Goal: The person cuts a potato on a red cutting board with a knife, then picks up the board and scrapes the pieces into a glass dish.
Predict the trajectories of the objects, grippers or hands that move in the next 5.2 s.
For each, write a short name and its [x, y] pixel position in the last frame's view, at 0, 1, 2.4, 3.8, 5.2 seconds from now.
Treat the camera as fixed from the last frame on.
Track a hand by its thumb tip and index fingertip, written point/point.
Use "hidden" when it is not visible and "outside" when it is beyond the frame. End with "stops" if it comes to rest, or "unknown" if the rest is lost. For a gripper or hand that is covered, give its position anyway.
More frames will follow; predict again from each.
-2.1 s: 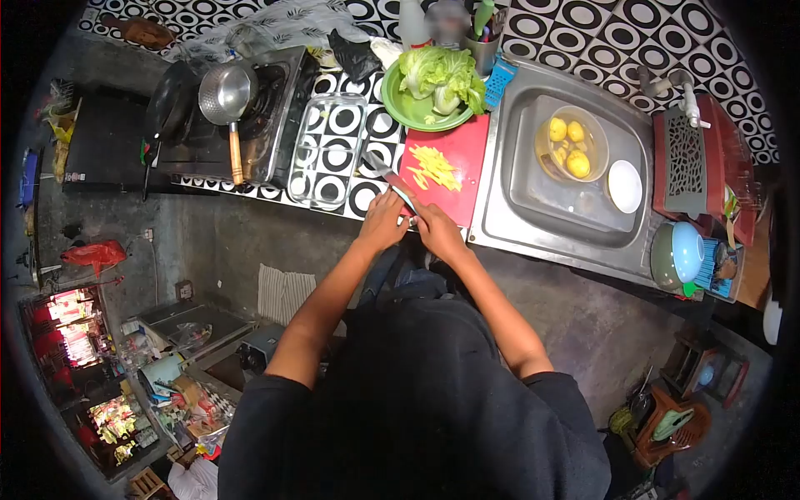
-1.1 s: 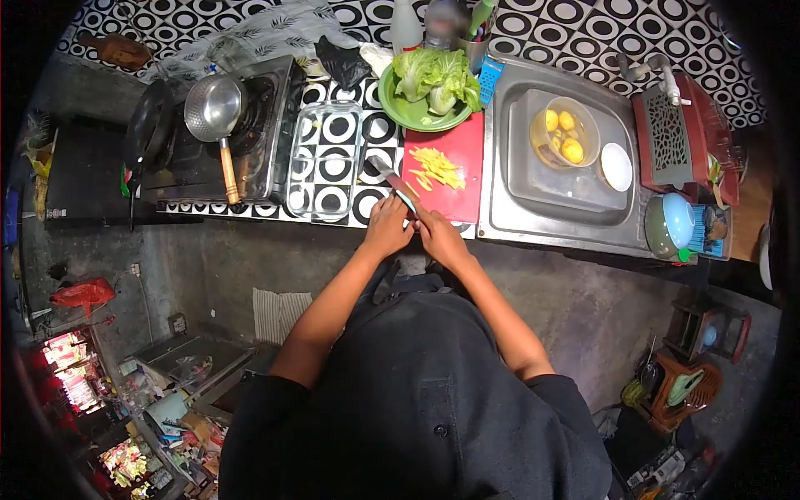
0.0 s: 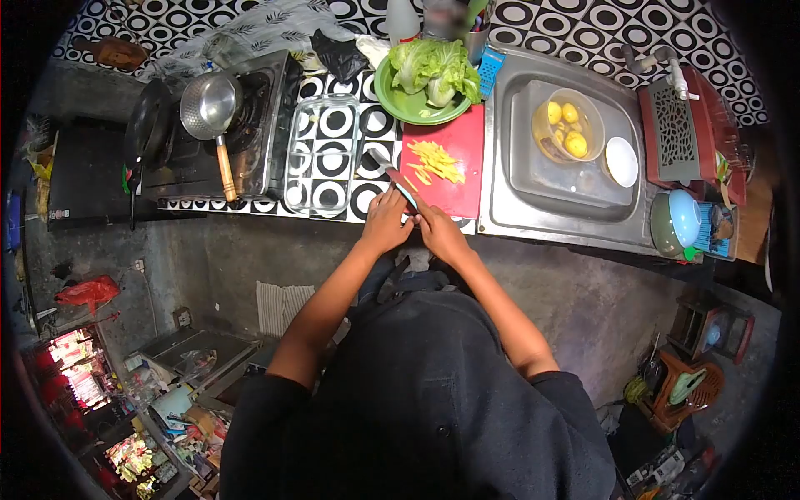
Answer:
knife with light blue handle: [394, 174] [396, 174] [400, 178] [411, 191] [404, 185]
right hand: [418, 219]/[416, 191] [422, 215]/[421, 194] [423, 214]/[431, 213] [437, 225]/[445, 225] [429, 219]/[439, 219]

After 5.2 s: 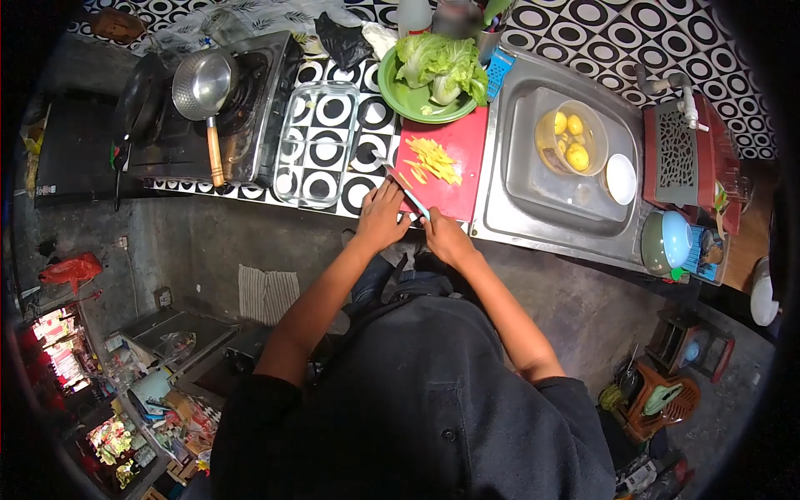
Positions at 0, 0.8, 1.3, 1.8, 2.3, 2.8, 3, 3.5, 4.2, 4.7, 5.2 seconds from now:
knife with light blue handle: [399, 182] [398, 178] [395, 177] [396, 175] [394, 173] [391, 171] [390, 170] [388, 166] [384, 156] [390, 143] [436, 173]
right hand: [422, 219]/[432, 220] [420, 216]/[430, 217] [420, 217]/[429, 217] [420, 216]/[430, 216] [415, 210]/[425, 210] [413, 206]/[421, 205] [411, 204]/[420, 203] [406, 198]/[415, 198] [401, 189]/[408, 188] [401, 173]/[406, 177] [450, 206]/[455, 206]

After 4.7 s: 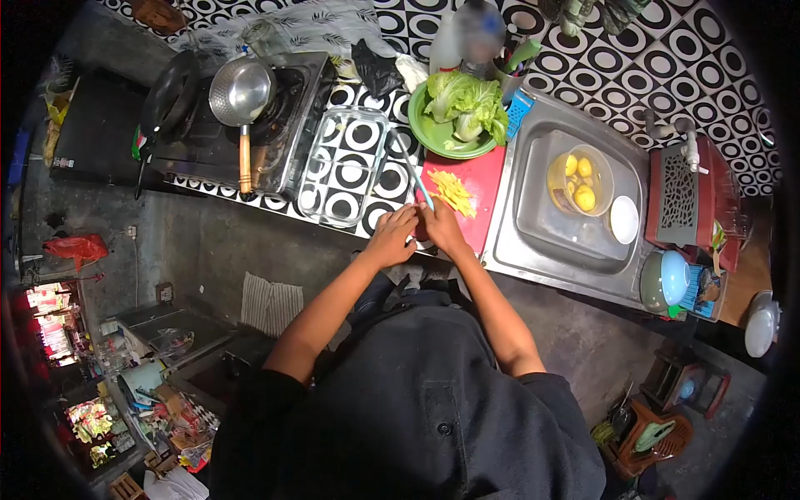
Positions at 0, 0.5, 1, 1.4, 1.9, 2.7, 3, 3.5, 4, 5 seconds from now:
knife with light blue handle: [414, 172] [453, 205] [447, 222] [439, 228] [437, 231] [436, 226] [432, 228] [432, 223] [419, 218] [419, 217]
right hand: [421, 202]/[425, 207] [464, 237]/[468, 238] [460, 252]/[463, 251] [449, 255]/[453, 254] [446, 257]/[452, 255] [449, 258]/[456, 255] [446, 259]/[450, 250] [449, 257]/[450, 240] [433, 253]/[434, 233] [433, 254]/[435, 230]

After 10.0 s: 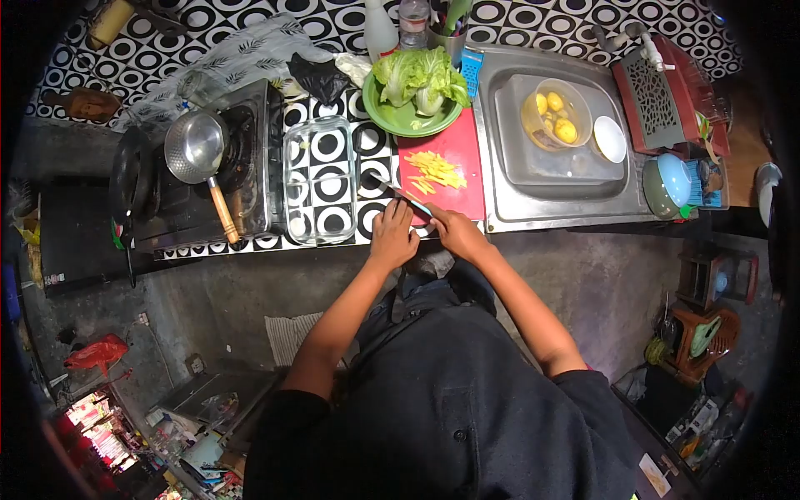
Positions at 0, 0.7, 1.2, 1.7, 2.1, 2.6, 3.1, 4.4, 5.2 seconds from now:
knife with light blue handle: [402, 194] [407, 197] [422, 204] [412, 197] [407, 193] [406, 190] [404, 188] [387, 175] [426, 189]
right hand: [433, 221]/[427, 203] [436, 226]/[430, 206] [452, 232]/[445, 213] [440, 221]/[434, 203] [435, 218]/[430, 199] [435, 218]/[431, 200] [431, 214]/[427, 198] [412, 200]/[409, 184] [451, 218]/[449, 202]

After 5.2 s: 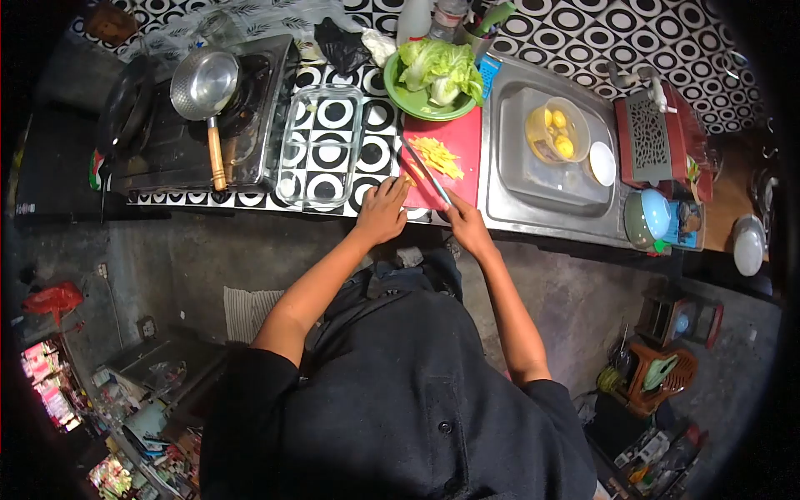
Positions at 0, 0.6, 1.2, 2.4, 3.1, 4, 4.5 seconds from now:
knife with light blue handle: [426, 172] [431, 207] [432, 206] [423, 202] stops
right hand: [445, 205]/[445, 189] [458, 243]/[455, 223] [459, 241]/[456, 224] [445, 238]/[444, 217] [443, 233]/[443, 213] stops

